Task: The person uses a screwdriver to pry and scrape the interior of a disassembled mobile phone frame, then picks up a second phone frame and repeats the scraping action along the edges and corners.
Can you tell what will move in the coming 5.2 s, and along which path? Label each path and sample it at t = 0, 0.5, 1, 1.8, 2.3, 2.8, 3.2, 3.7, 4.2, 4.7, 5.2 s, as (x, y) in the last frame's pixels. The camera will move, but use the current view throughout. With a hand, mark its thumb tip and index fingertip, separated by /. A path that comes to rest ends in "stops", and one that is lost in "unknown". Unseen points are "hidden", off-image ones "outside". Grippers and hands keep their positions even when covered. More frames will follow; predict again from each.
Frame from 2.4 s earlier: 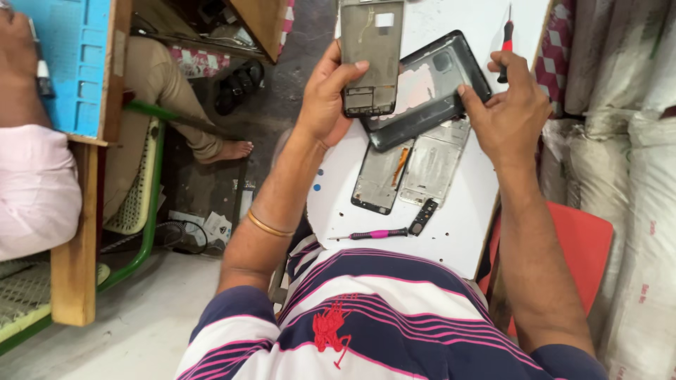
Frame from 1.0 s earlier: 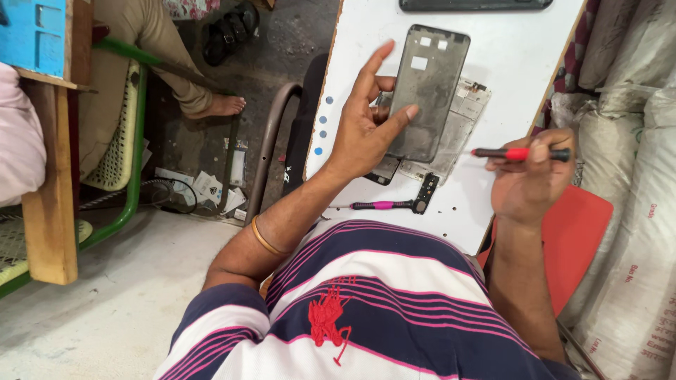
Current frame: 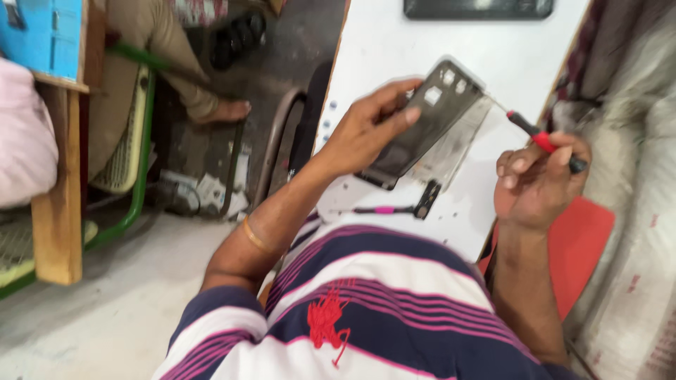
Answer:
dark grey phone frame: (425, 121) (419, 166) (439, 118) (415, 142) (418, 151) (422, 152) (425, 153) (426, 153) (431, 147) (433, 151) (408, 100)
red and black screwdriver: (542, 139) (510, 125) (491, 147) (462, 155) (461, 163) (471, 169) (485, 166) (480, 165) (495, 165) (503, 170) (467, 217)
left hand: (414, 117)/(425, 86) (418, 160)/(443, 138) (421, 131)/(450, 27) (378, 79)/(449, 63) (387, 88)/(457, 78) (392, 91)/(461, 77) (399, 91)/(463, 81) (399, 91)/(465, 83) (410, 96)/(463, 75) (420, 107)/(470, 85) (367, 49)/(431, 29)
right hand: (563, 157)/(548, 145) (485, 150)/(502, 127) (475, 149)/(487, 134) (452, 153)/(459, 133) (449, 158)/(455, 143) (459, 164)/(467, 147) (473, 158)/(477, 145) (468, 162)/(475, 146) (486, 160)/(489, 149) (491, 163)/(498, 150) (458, 210)/(458, 197)

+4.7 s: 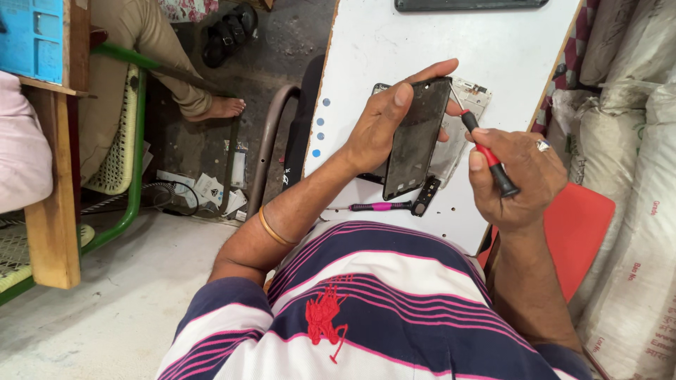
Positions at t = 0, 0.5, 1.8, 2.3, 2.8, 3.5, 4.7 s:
dark grey phone frame: (418, 137) (392, 86) (433, 147) (418, 124) (400, 108) (399, 95) (416, 118)
red and black screwdriver: (487, 154) (453, 202) (504, 166) (450, 189) (444, 185) (450, 189) (485, 163)
left hand: (403, 92)/(453, 70) (348, 34)/(413, 14) (406, 76)/(474, 83) (375, 53)/(455, 37) (351, 46)/(421, 19) (340, 25)/outside (386, 48)/(459, 34)
right hand: (475, 147)/(482, 134) (445, 195)/(444, 182) (490, 168)/(497, 145) (443, 190)/(439, 171) (441, 182)/(431, 171) (454, 190)/(444, 181) (470, 155)/(478, 138)

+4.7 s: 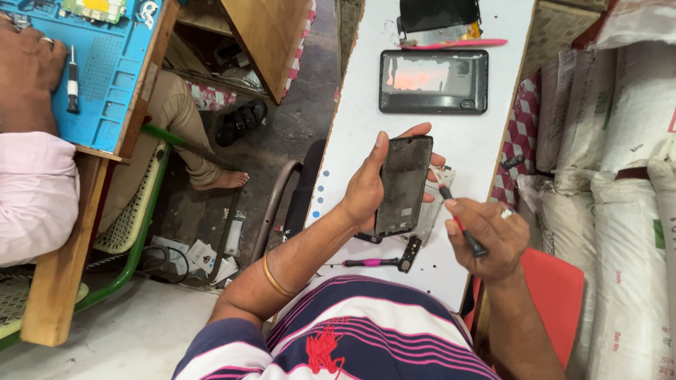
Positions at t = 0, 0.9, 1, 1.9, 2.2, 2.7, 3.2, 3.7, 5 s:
dark grey phone frame: (402, 186) (395, 182) (397, 181) (410, 196) (409, 197) (418, 190) (420, 188) (418, 188) (420, 181)
red and black screwdriver: (459, 221) (485, 210) (481, 211) (452, 209) (454, 206) (459, 202) (462, 201) (461, 202) (462, 207)
left hand: (379, 135)/(431, 128) (380, 130)/(411, 131) (385, 132)/(409, 134) (413, 168)/(418, 139) (413, 173)/(410, 128) (410, 171)/(416, 141) (413, 174)/(415, 142) (412, 173)/(413, 132) (401, 161)/(405, 130)
right hand: (447, 215)/(452, 201) (483, 215)/(474, 204) (469, 213)/(465, 205) (426, 211)/(436, 206) (428, 206)/(437, 203) (435, 202)/(444, 199) (438, 200)/(446, 198) (436, 201)/(445, 197) (437, 204)/(450, 203)

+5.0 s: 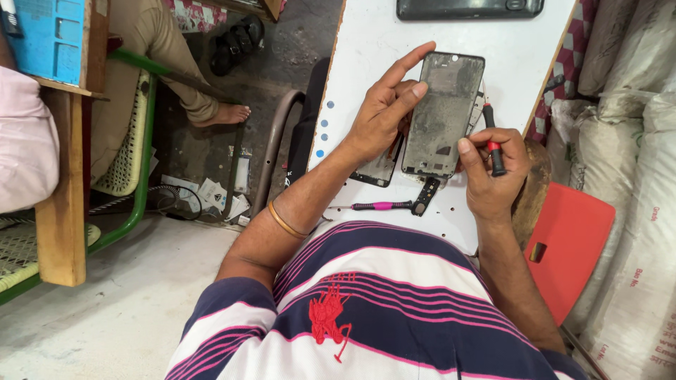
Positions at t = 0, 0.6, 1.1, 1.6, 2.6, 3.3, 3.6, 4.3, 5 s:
dark grey phone frame: (444, 114) (446, 110) (438, 126) (411, 130) (389, 100) (407, 100) (407, 102) (429, 120) (440, 146)
red and black screwdriver: (493, 146) (496, 147) (482, 155) (512, 157) (442, 201) (423, 212) (469, 198) (443, 202) (482, 180)
left hand: (421, 89)/(429, 47) (422, 90)/(424, 50) (419, 111)/(438, 64) (408, 108)/(428, 76) (373, 78)/(400, 49) (374, 84)/(404, 53) (371, 80)/(412, 65) (364, 84)/(434, 76) (384, 103)/(453, 111)
right hand: (463, 143)/(479, 140) (466, 142)/(480, 144) (455, 156)/(466, 150) (524, 168)/(504, 138) (434, 196)/(428, 184) (417, 210)/(411, 199) (469, 193)/(458, 183) (435, 196)/(427, 186) (479, 181)/(468, 164)

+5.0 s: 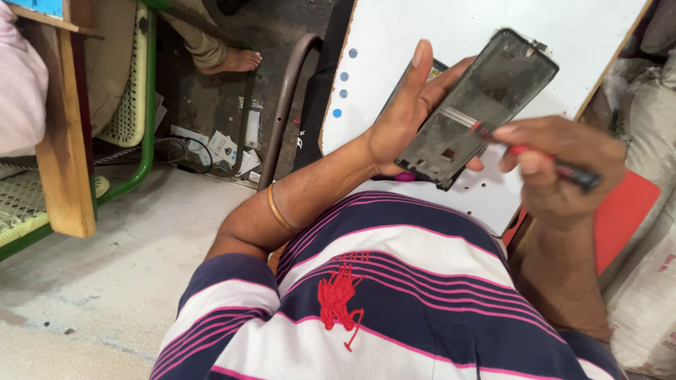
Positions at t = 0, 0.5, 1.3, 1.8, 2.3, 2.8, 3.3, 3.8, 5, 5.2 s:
dark grey phone frame: (477, 109) (478, 112) (467, 108) (470, 110) (471, 112) (470, 111) (467, 106) (462, 97) (465, 69) (459, 48)
red and black screwdriver: (528, 154) (551, 141) (547, 147) (536, 137) (542, 133) (543, 140) (556, 136) (580, 133) (554, 149) (527, 161)
left hand: (415, 51)/(498, 65) (450, 66)/(504, 86) (438, 64)/(495, 79) (444, 68)/(496, 82) (445, 72)/(497, 78) (445, 71)/(493, 77) (443, 67)/(496, 76) (436, 60)/(489, 62) (426, 32)/(484, 30) (418, 17)/(480, 7)
right hand: (526, 156)/(512, 133) (527, 141)/(539, 107) (528, 156)/(542, 113) (513, 138)/(527, 102) (523, 137)/(534, 99) (523, 142)/(534, 102) (543, 135)/(548, 101) (571, 129)/(574, 99) (538, 148)/(544, 114) (512, 159)/(514, 131)

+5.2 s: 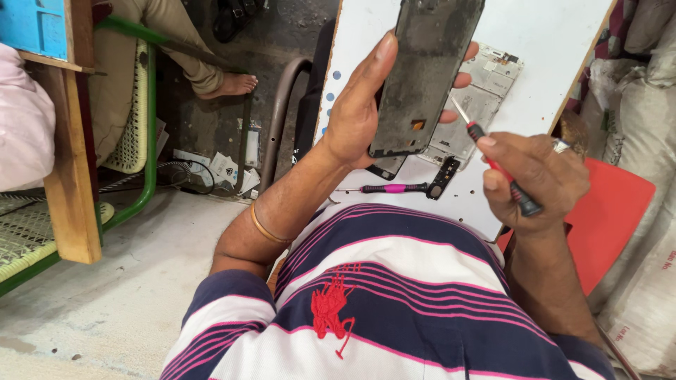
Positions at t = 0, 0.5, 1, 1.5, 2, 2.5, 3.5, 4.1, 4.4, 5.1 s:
dark grey phone frame: (425, 68) (422, 57) (457, 84) (462, 137) (453, 117) (420, 50) (320, 61) (370, 54) (375, 54) (377, 60)
red and black screwdriver: (499, 168) (474, 193) (476, 194) (557, 137) (536, 154) (500, 139) (402, 138) (454, 124) (526, 130) (547, 111)
black-edged phone frame with orange ribbon cable: (387, 166) (387, 166) (387, 166) (387, 166) (387, 166) (387, 166) (391, 109) (436, 52) (436, 59) (436, 59)
left hand: (383, 43)/(441, 30) (374, 30)/(440, 7) (421, 44)/(484, 45) (450, 94)/(502, 106) (426, 79)/(484, 77) (382, 12)/outside (277, 51)/(334, 22) (332, 42)/(382, 16) (336, 39)/(386, 16) (339, 38)/(393, 20)
right hand: (484, 167)/(485, 141) (465, 189)/(462, 170) (462, 191)/(450, 178) (554, 150)/(550, 115) (527, 143)/(528, 129) (486, 136)/(487, 124) (385, 171)/(396, 148) (432, 117)/(435, 108) (501, 110)/(506, 110) (550, 109)/(543, 104)

